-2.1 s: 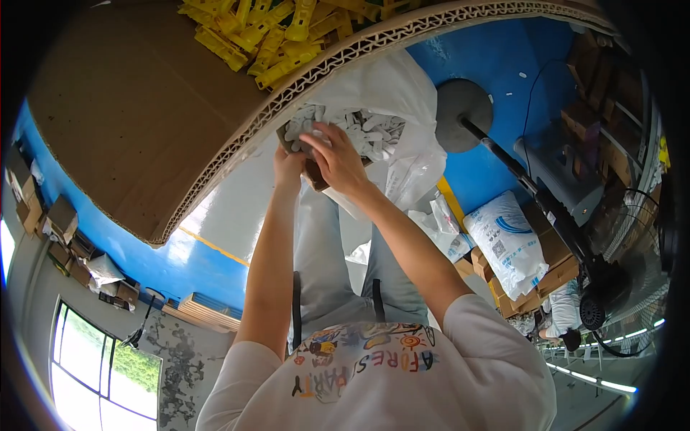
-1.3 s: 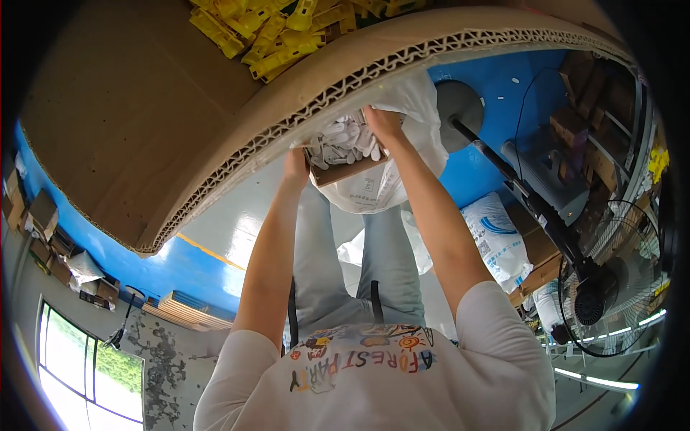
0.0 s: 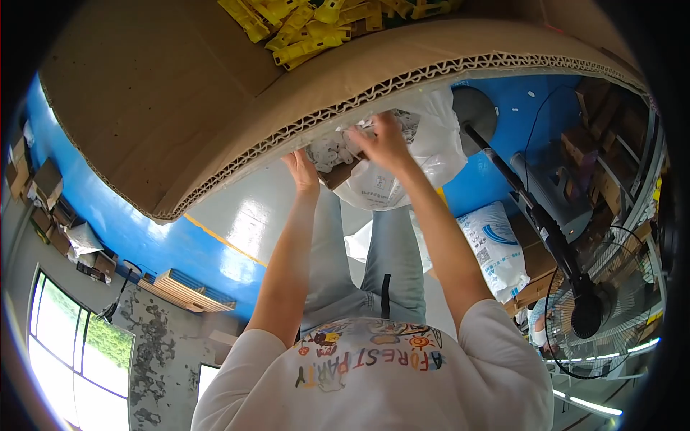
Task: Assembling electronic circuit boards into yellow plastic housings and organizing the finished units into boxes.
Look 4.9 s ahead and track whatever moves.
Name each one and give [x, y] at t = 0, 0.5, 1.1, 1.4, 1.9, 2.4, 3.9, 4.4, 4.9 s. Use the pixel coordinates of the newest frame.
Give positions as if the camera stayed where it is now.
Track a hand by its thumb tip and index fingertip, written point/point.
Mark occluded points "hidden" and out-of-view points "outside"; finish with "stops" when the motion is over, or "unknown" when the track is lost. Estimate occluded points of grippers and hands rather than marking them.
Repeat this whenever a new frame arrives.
cardboard tray of white plastic parts: [336, 158] [368, 149] [350, 155] [348, 157] [345, 161] [355, 142] [503, 315] [570, 313] [625, 287]
left hand: [296, 138]/[283, 134] [321, 126]/[308, 129] [311, 128]/[305, 124] [310, 127]/[303, 115] [318, 126]/[309, 122] [313, 122]/[315, 110] [527, 313]/[517, 290] [579, 304]/[572, 292] [606, 317]/[608, 308]
right hand: [355, 126]/[365, 105] [414, 91]/[423, 77] [380, 120]/[380, 104] [406, 93]/[413, 80] [357, 130]/[364, 117] [404, 129]/[406, 117] [497, 333]/[501, 314] [560, 331]/[565, 314] [618, 305]/[623, 292]

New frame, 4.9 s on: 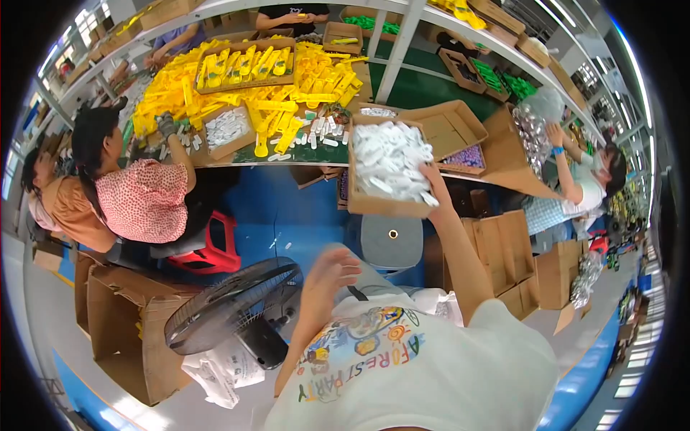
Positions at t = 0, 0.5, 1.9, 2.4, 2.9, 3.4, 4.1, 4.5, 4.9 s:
cardboard tray of white plastic parts: [390, 165] [356, 66] hidden hidden hidden hidden hidden hidden hidden
yellow plastic housing: hidden hidden [288, 114] [276, 118] [265, 129] [289, 106] [288, 110] stops
small white plastic switch piece: hidden hidden hidden hidden [302, 131] [289, 103] [288, 108] stops
left hand: [336, 267]/[343, 255] [251, 232]/[249, 219] [274, 119]/[275, 117] [283, 113]/[282, 119] [272, 125]/[274, 131] [286, 105]/[296, 109] [283, 99]/[296, 109] [286, 100]/[298, 110] [289, 105]/[298, 113]
right hand: [420, 165]/[415, 151] [370, 64]/[367, 60] [304, 122]/[304, 117] [293, 122]/[289, 126] [308, 131]/[311, 128] [301, 104]/[296, 98] [302, 105]/[295, 101] stops

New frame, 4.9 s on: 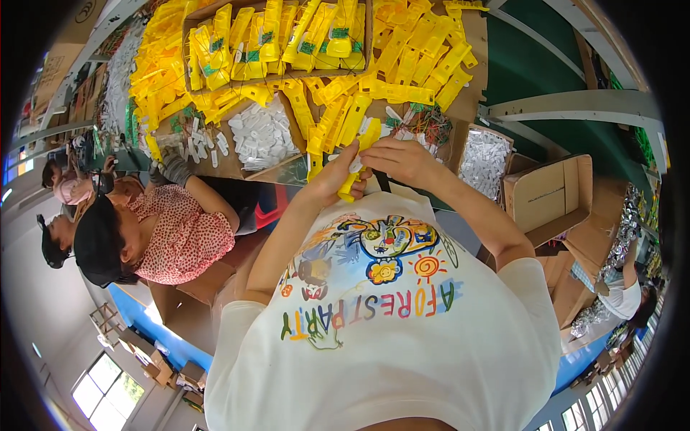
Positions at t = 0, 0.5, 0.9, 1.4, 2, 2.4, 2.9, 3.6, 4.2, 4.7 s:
yellow plastic housing: [359, 158] [357, 149] [353, 140] [341, 144] [343, 99] [316, 107] [330, 122] [352, 112] [360, 115] [352, 111]
small white plastic switch piece: [356, 165] [358, 163] [350, 155] [336, 149] [342, 130] [329, 143] [319, 137] [339, 134] [343, 134] [336, 132]
green circuit board with wires: hidden hidden hidden hidden [386, 130] [377, 134] [371, 125] [356, 142] stops
left hand: [356, 141]/[371, 162] [350, 138]/[367, 152] [343, 142]/[357, 146] [328, 133]/[348, 136] [382, 134]/[362, 101] [370, 138]/[346, 109] [329, 124]/[342, 114] [336, 125]/[357, 103] [337, 126]/[354, 110] [346, 140]/[356, 116]
right hand: [379, 167]/[369, 158] [374, 158]/[367, 148] [365, 158]/[367, 157] [397, 119]/[399, 110] [390, 135]/[392, 122] [383, 134]/[382, 123] [380, 135]/[385, 138] [367, 151]/[376, 153] stops

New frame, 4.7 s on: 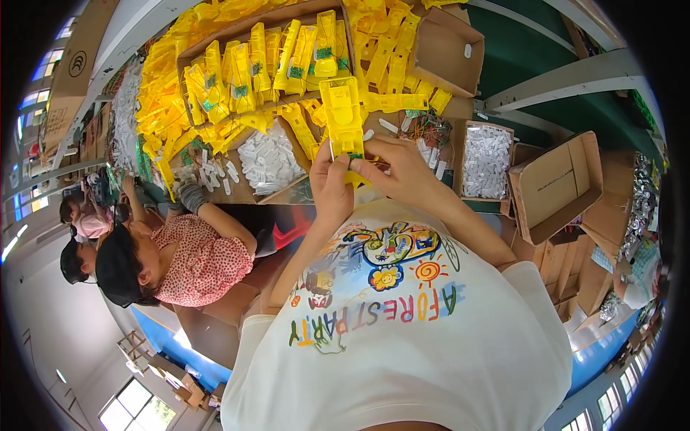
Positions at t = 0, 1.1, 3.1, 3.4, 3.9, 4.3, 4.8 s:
yellow plastic housing: [344, 127] [366, 130] [326, 128] [313, 123] [320, 123] [312, 126] [328, 133]
small white plastic switch piece: [331, 150] [353, 145] [314, 140] [305, 147] [315, 154] [314, 156] [332, 159]
green circuit board with wires: [351, 159] [365, 150] [329, 148] [318, 149] [323, 153] [327, 156] [340, 160]
left hand: [342, 156]/[348, 132] [364, 154]/[366, 131] [327, 154]/[340, 131] [327, 151]/[330, 137] [333, 151]/[324, 135] [343, 153]/[329, 134] [352, 153]/[343, 134]
right hand: [359, 167]/[372, 166] [369, 149]/[365, 153] [356, 151]/[343, 153] [403, 145]/[394, 140] [390, 133]/[373, 110] [370, 66]/[355, 43] [360, 87]/[344, 79]

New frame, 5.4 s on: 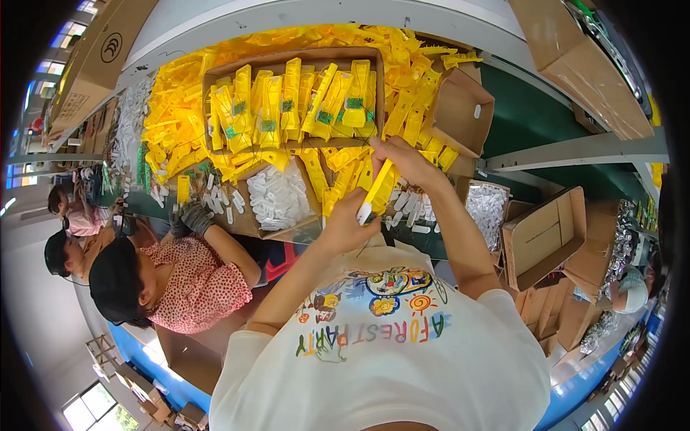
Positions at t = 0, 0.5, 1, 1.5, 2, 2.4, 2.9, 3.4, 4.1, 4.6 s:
yellow plastic housing: [377, 190] [402, 155] [424, 149] [422, 159] stops
green circuit board with wires: [372, 217] hidden hidden hidden hidden hidden hidden [457, 183] stops
yellow plastic housing: hidden hidden [339, 194] [336, 188] [360, 181] [357, 189] [354, 193] [341, 183] [347, 186] [348, 164]
small white plastic switch piece: hidden hidden hidden [370, 181] [366, 192] [361, 196] hidden hidden hidden [341, 188]
left hand: [377, 217]/[375, 201] [339, 177]/[328, 160] [358, 225]/[362, 215] [345, 198]/[349, 194] [355, 185]/[373, 190] [349, 187]/[364, 199] [342, 182]/[362, 191] [330, 173]/[343, 177] [345, 183]/[354, 183] [362, 188]/[363, 182]
right hand: [376, 134]/[381, 176] [398, 160]/[400, 162] [393, 172]/[386, 160] [374, 175]/[368, 166] [365, 197]/[369, 203] [357, 203]/[367, 211] [352, 201]/[360, 207] [409, 179]/[412, 171] [413, 179]/[415, 177] [453, 151]/[441, 149]

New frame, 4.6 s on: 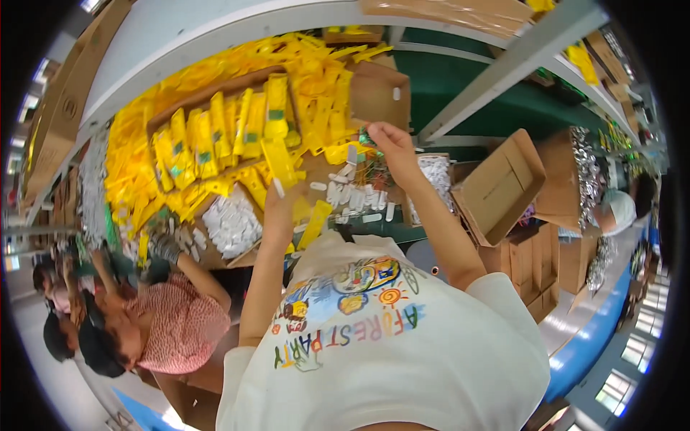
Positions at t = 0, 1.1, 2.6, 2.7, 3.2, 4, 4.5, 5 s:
yellow plastic housing: [280, 165] [277, 164] [296, 164] [300, 166] [301, 166] [299, 166] [304, 173] [312, 168]
small white plastic switch piece: [279, 187] [284, 195] [286, 189] [288, 190] [290, 190] [287, 195] [293, 200] [299, 187]
green circuit board with wires: hidden [331, 188] [305, 191] [304, 195] [304, 198] [306, 200] [309, 204] [312, 191]
left hand: [297, 182]/[298, 178] [325, 190]/[304, 163] [273, 184]/[292, 163] [278, 185]/[296, 164] [280, 186]/[290, 168] [301, 196]/[295, 173] [303, 199]/[308, 178] [297, 183]/[316, 166]
right hand: [371, 126]/[361, 128] [346, 153]/[324, 160] [316, 194]/[322, 195] [312, 198]/[321, 197] [312, 197]/[324, 205] [310, 206]/[312, 194] [315, 206]/[314, 196] [318, 190]/[314, 192]

